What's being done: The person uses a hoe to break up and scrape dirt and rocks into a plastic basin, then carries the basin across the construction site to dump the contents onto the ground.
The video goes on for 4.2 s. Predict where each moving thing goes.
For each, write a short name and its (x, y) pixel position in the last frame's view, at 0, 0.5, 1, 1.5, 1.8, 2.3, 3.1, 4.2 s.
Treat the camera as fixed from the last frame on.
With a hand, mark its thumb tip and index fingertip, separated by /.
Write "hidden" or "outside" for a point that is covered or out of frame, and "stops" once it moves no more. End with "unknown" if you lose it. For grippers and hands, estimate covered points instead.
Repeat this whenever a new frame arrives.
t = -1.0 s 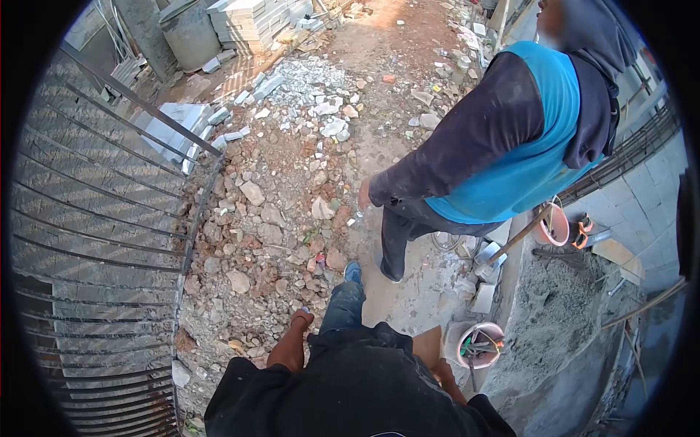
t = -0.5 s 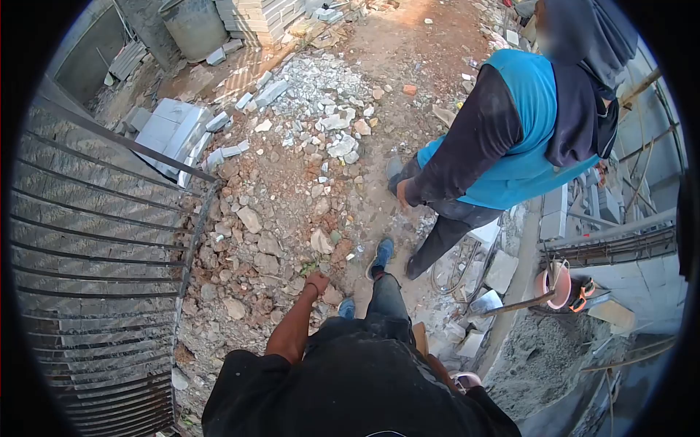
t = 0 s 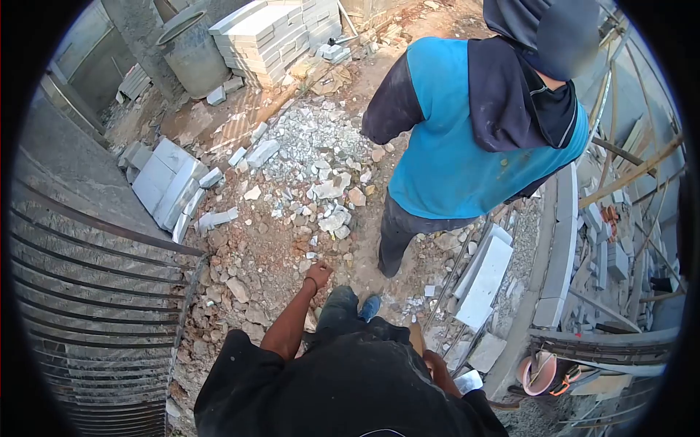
flat brown board: (417, 339) (432, 233) (429, 145) (431, 74) (428, 56) (429, 31) (445, 23) outside
left hand: (331, 271)/(328, 272) (327, 239)/(324, 245) (373, 91)/(370, 95) (368, 47)/(366, 51) (361, 59)/(359, 61) (388, 10)/(386, 13) (398, 12)/(396, 15) outside/(413, 0)
right hand: (419, 363)/(423, 361) (440, 252)/(444, 251) (432, 154)/(435, 158) (434, 77)/(438, 82) (433, 57)/(437, 61) (429, 29)/(433, 34) (450, 21)/(453, 24) outside/(453, 1)

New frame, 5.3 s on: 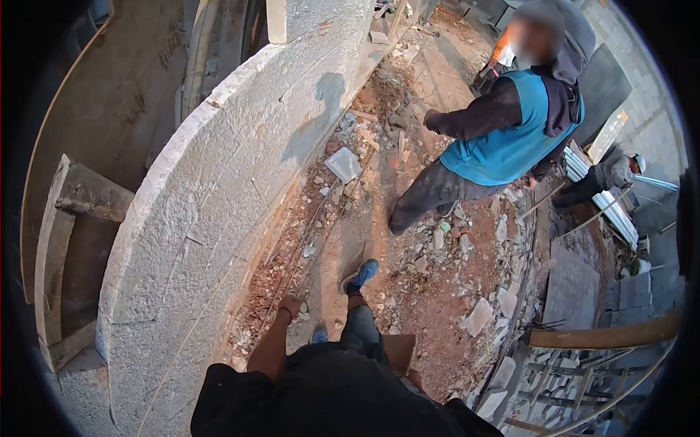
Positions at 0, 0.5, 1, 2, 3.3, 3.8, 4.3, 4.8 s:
flat brown board: (398, 353) (429, 235) (449, 189) (466, 94) (464, 48) (463, 37) (465, 35) (470, 26)
left hand: (301, 300)/(299, 304) (352, 194)/(349, 199) (363, 159)/(359, 161) (417, 73)/(414, 75) (432, 29)/(431, 31) (433, 32)/(432, 33) (437, 17)/(436, 18) (450, 17)/(449, 17)
right hand: (397, 374)/(407, 372) (442, 251)/(449, 252) (453, 201)/(456, 206) (473, 98)/(476, 102) (469, 49)/(470, 52) (467, 37)/(469, 39) (467, 35)/(468, 37) (474, 26)/(476, 28)

